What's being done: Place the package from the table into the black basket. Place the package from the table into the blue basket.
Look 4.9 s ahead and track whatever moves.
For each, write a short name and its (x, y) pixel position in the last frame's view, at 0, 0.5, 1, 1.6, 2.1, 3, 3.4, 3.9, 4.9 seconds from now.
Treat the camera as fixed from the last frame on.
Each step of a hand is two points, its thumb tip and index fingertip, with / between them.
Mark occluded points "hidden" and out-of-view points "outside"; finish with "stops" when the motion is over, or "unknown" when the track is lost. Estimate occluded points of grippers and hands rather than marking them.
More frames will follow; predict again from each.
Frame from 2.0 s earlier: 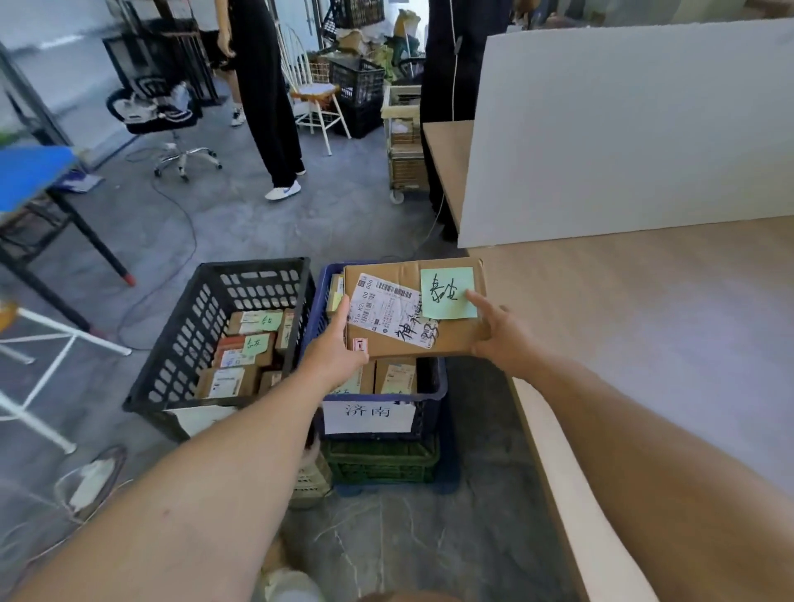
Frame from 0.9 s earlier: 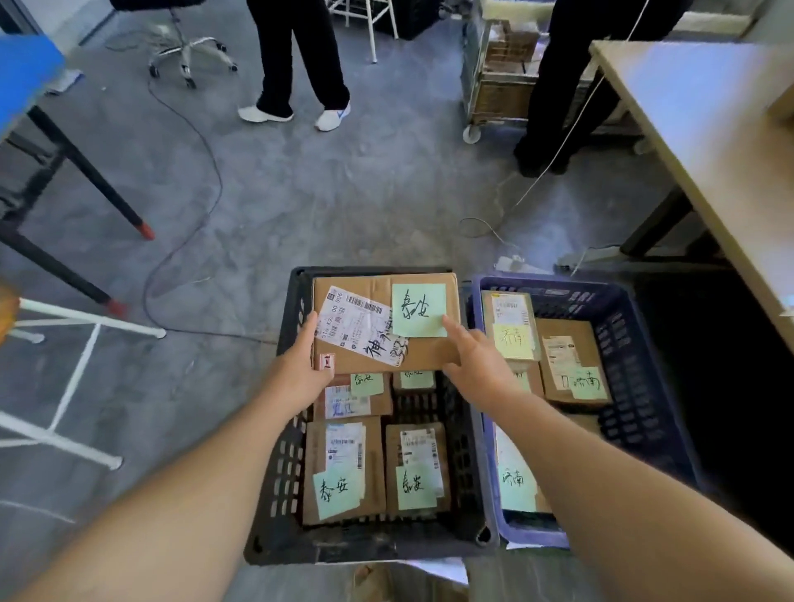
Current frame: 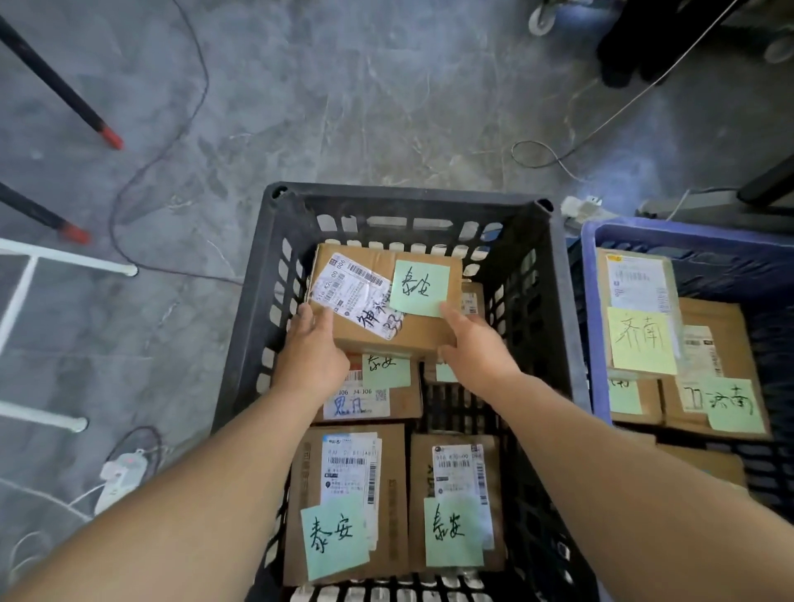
left hand: (328, 346)/(325, 297) (390, 392)/(365, 306) outside unknown
right hand: (450, 340)/(446, 294) (515, 394)/(493, 323) outside unknown

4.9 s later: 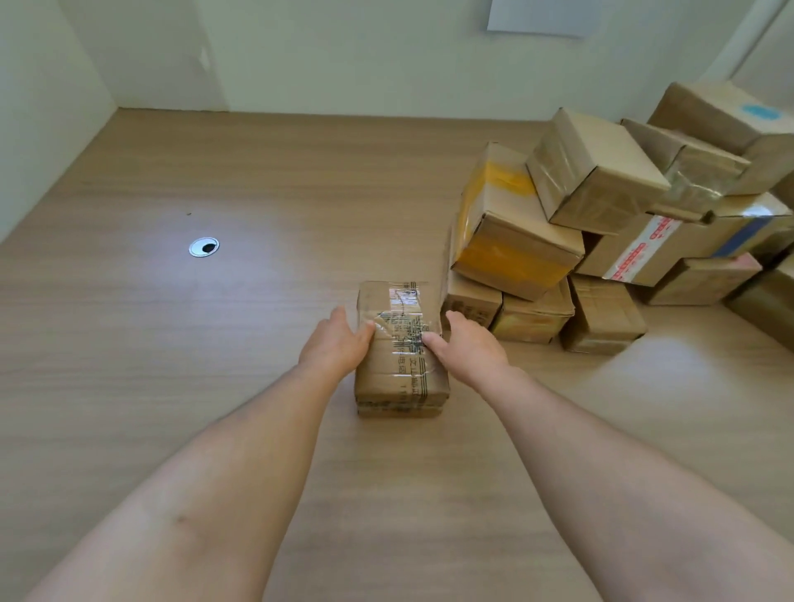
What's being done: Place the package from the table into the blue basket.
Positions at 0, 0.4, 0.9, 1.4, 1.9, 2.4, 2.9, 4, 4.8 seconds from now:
black-printed cardboard box with yellow note: (401, 348) (405, 381) (389, 434) outside outside hidden hidden hidden outside
left hand: (367, 315)/(335, 302) (382, 379)/(339, 339) (365, 461)/(294, 385) outside outside unknown
right hand: (426, 330)/(448, 319) (433, 380)/(439, 337) (427, 440)/(430, 336) (282, 493)/(297, 477) outside unknown

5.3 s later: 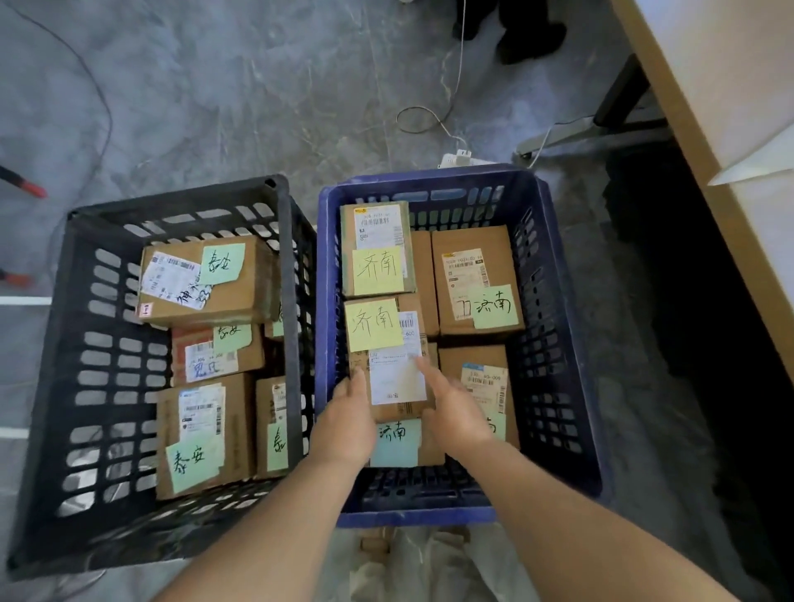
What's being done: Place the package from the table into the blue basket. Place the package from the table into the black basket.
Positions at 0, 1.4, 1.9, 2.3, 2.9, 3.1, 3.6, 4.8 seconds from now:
left hand: (359, 413)/(360, 360) (408, 366)/(389, 277) outside unknown
right hand: (431, 405)/(416, 353) (485, 390)/(517, 310) outside unknown

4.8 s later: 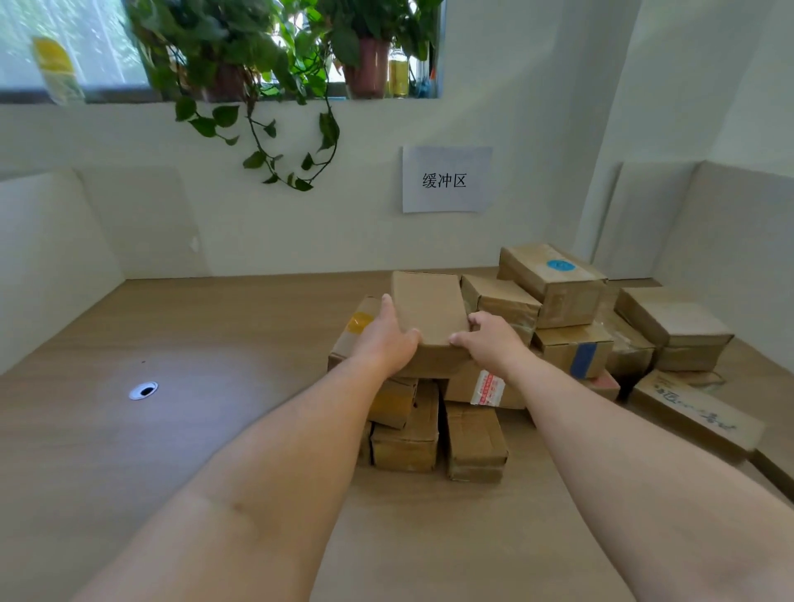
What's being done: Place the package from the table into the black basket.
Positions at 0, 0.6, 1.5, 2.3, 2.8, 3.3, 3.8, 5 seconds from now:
small plain cardboard box with yellow note: (429, 323) (370, 442) outside hidden hidden hidden hidden hidden
left hand: (415, 327)/(382, 290) (347, 482)/(326, 448) outside unknown
right hand: (449, 333)/(462, 319) (389, 465)/(400, 404) outside unknown

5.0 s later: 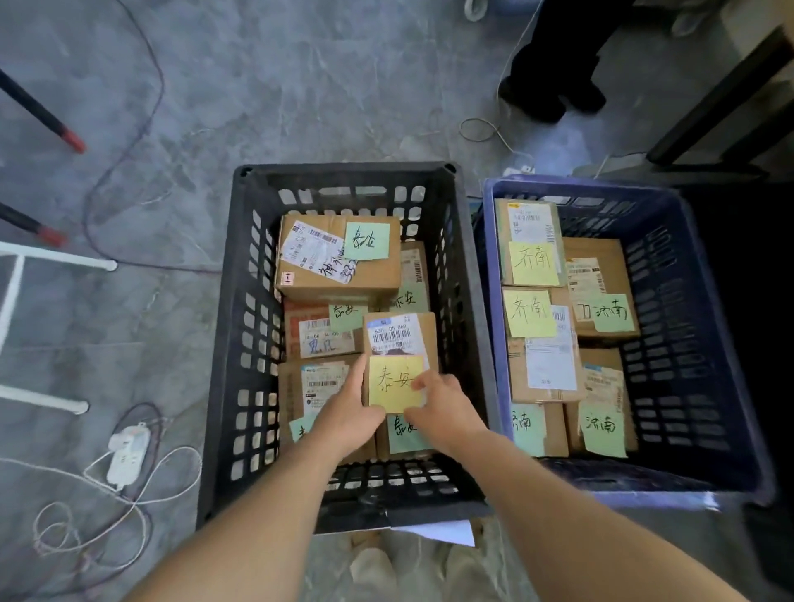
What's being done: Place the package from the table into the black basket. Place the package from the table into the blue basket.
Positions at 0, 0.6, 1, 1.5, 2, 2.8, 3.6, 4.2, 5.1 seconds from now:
small plain cardboard box with yellow note: (401, 360) (410, 331) stops
left hand: (378, 411)/(370, 344) (392, 375)/(385, 323) (393, 372)/(379, 318) (409, 367)/(377, 296) (645, 587)/(596, 438) unknown
right hand: (408, 408)/(414, 379) (407, 379)/(418, 349) (419, 369)/(431, 337) (478, 366)/(500, 306) (693, 587)/(765, 485) unknown

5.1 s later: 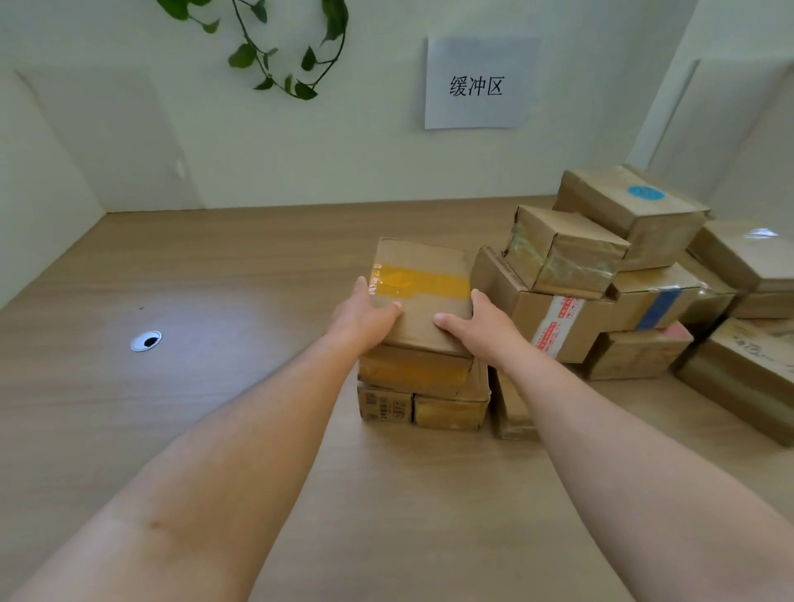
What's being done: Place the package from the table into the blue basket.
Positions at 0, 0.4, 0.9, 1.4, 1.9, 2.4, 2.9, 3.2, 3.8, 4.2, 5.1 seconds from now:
cardboard box with yellow tape and green note: (418, 310) (417, 345) (389, 511) outside outside hidden hidden hidden hidden outside outside
left hand: (396, 300)/(360, 276) (379, 373)/(341, 311) (341, 447)/(308, 460) outside outside unknown
right hand: (433, 312)/(468, 295) (444, 363)/(481, 316) (448, 408)/(445, 414) (318, 585)/(318, 596) outside unknown

